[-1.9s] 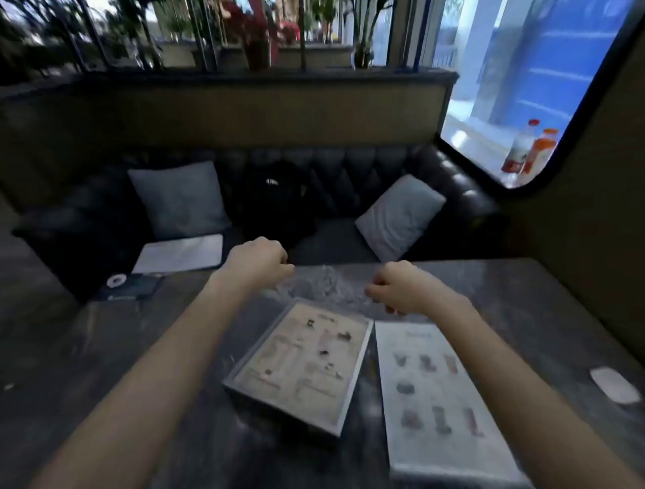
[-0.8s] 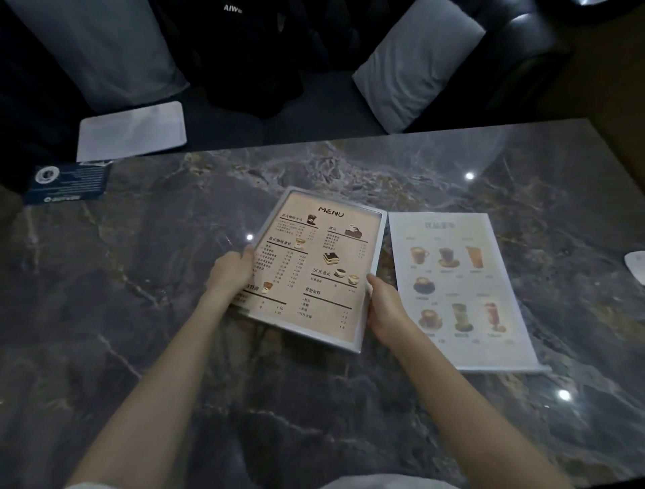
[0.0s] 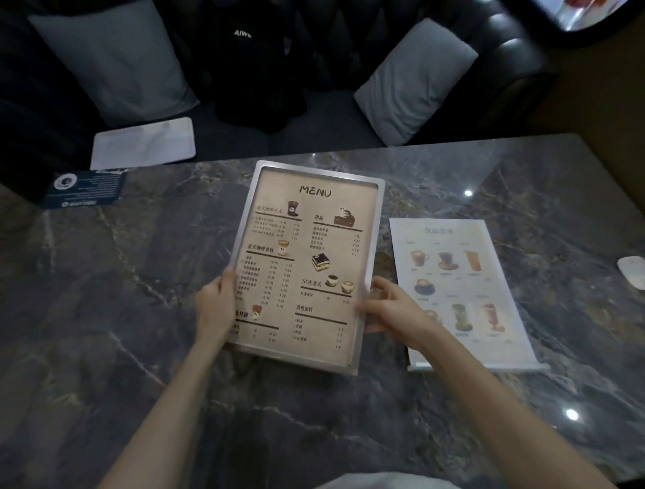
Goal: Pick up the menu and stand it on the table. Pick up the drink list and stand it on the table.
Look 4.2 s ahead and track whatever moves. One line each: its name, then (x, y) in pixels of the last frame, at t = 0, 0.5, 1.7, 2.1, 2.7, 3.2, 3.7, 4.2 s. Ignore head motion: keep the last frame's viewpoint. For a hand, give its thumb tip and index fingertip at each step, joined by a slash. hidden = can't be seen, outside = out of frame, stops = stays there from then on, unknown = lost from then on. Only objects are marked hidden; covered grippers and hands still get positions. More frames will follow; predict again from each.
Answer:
brown metal-framed menu stand: (304, 263) (294, 273) (295, 295) stops
white acrylic drink list stand: (453, 288) (453, 288) (453, 288) (453, 288) (453, 288) (455, 290) (475, 264) (496, 293)
left hand: (228, 268)/(235, 298) (216, 288)/(242, 306) (224, 309)/(242, 308) (324, 348)/(309, 316) (416, 332)/(397, 310) (420, 332)/(398, 311) (437, 319)/(416, 299) (449, 309)/(434, 296)
right hand: (353, 305)/(354, 291) (360, 319)/(353, 294) (364, 338)/(360, 318) (432, 325)/(422, 304) (510, 328)/(516, 295) (506, 332)/(510, 310) (527, 321)/(541, 296) (554, 330)/(556, 313)

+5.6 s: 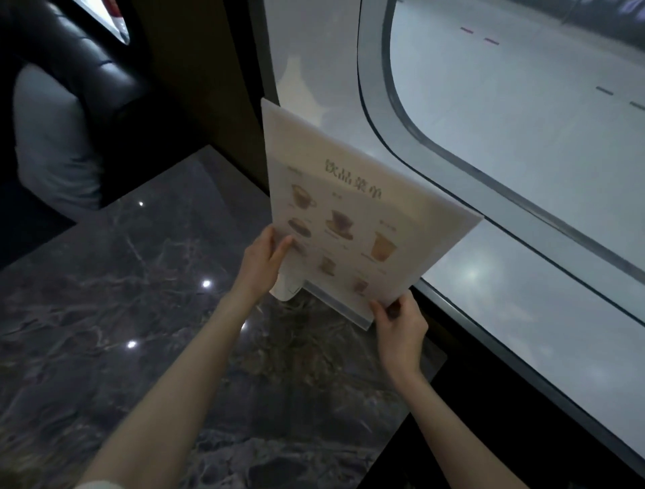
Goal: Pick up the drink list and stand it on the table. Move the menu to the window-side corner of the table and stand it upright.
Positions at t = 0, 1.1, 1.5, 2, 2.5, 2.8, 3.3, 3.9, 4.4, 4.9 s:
brown metal-framed menu stand: outside outside outside outside outside outside outside outside outside (43, 298)
left hand: (291, 234)/(288, 226) (295, 231)/(290, 229) (232, 261)/(227, 269) outside outside outside outside outside outside outside/(8, 292)
right hand: (373, 301)/(381, 306) (371, 307)/(387, 299) (335, 330)/(339, 332) (111, 440)/(89, 403) outside outside outside outside outside (160, 351)/(135, 332)

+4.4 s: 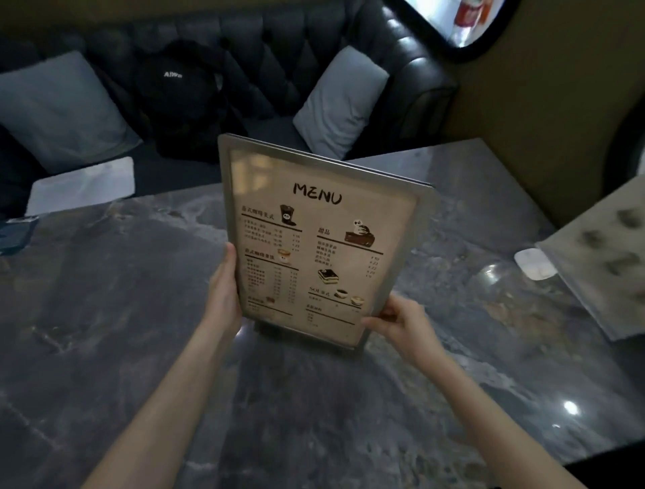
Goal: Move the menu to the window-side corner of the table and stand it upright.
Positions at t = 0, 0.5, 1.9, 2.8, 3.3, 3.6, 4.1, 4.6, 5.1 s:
brown metal-framed menu stand: (308, 256) (472, 176) (547, 149) (556, 145) (556, 145) (550, 150) (551, 152) (568, 154) (540, 171)
left hand: (234, 243)/(266, 250) (409, 153)/(416, 168) (494, 123)/(504, 135) (496, 148)/(479, 138) (503, 193)/(494, 202) (501, 204)/(498, 209) (500, 207)/(496, 209) (516, 206)/(510, 210) (517, 206)/(514, 211)
right hand: (362, 323)/(359, 304) (506, 249)/(510, 226) (545, 211)/(556, 196) (578, 164)/(563, 168) (632, 65)/(627, 47) (616, 68)/(604, 78) (618, 80)/(611, 86) (641, 79)/(641, 89) outside

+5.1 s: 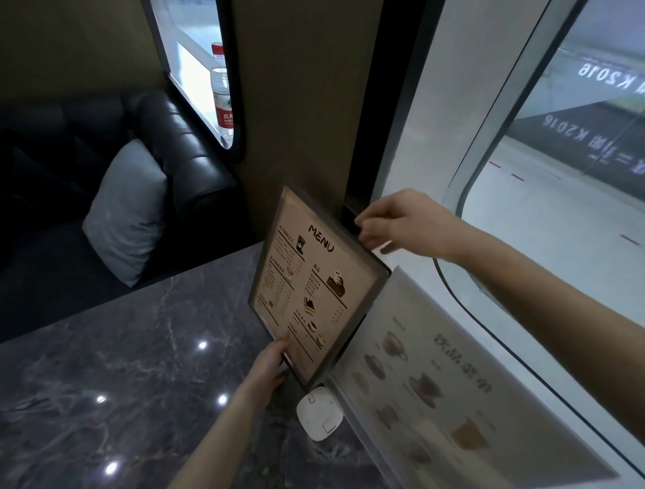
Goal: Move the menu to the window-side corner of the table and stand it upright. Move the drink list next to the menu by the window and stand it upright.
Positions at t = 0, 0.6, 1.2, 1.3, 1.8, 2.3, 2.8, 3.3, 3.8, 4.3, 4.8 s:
white acrylic drink list stand: (411, 399) (411, 399) (411, 399) (411, 399) (411, 399) (410, 399) (405, 405) (398, 404) (402, 402) (403, 398) (405, 395)
left hand: (287, 343)/(292, 341) (288, 338)/(295, 343) (295, 333)/(298, 338) (294, 333)/(296, 338) (315, 363)/(321, 357) (388, 482)/(380, 434) outside/(380, 446) outside/(375, 446) outside/(375, 448) outside/(378, 457) outside/(379, 483)
right hand: (358, 220)/(351, 220) (364, 248)/(356, 249) (373, 246)/(365, 244) (372, 246)/(365, 244) (415, 263)/(405, 277) (469, 372)/(463, 361) (472, 367)/(459, 368) (466, 364)/(456, 370) (468, 366)/(456, 367) (474, 360)/(462, 354) (475, 351)/(458, 343)

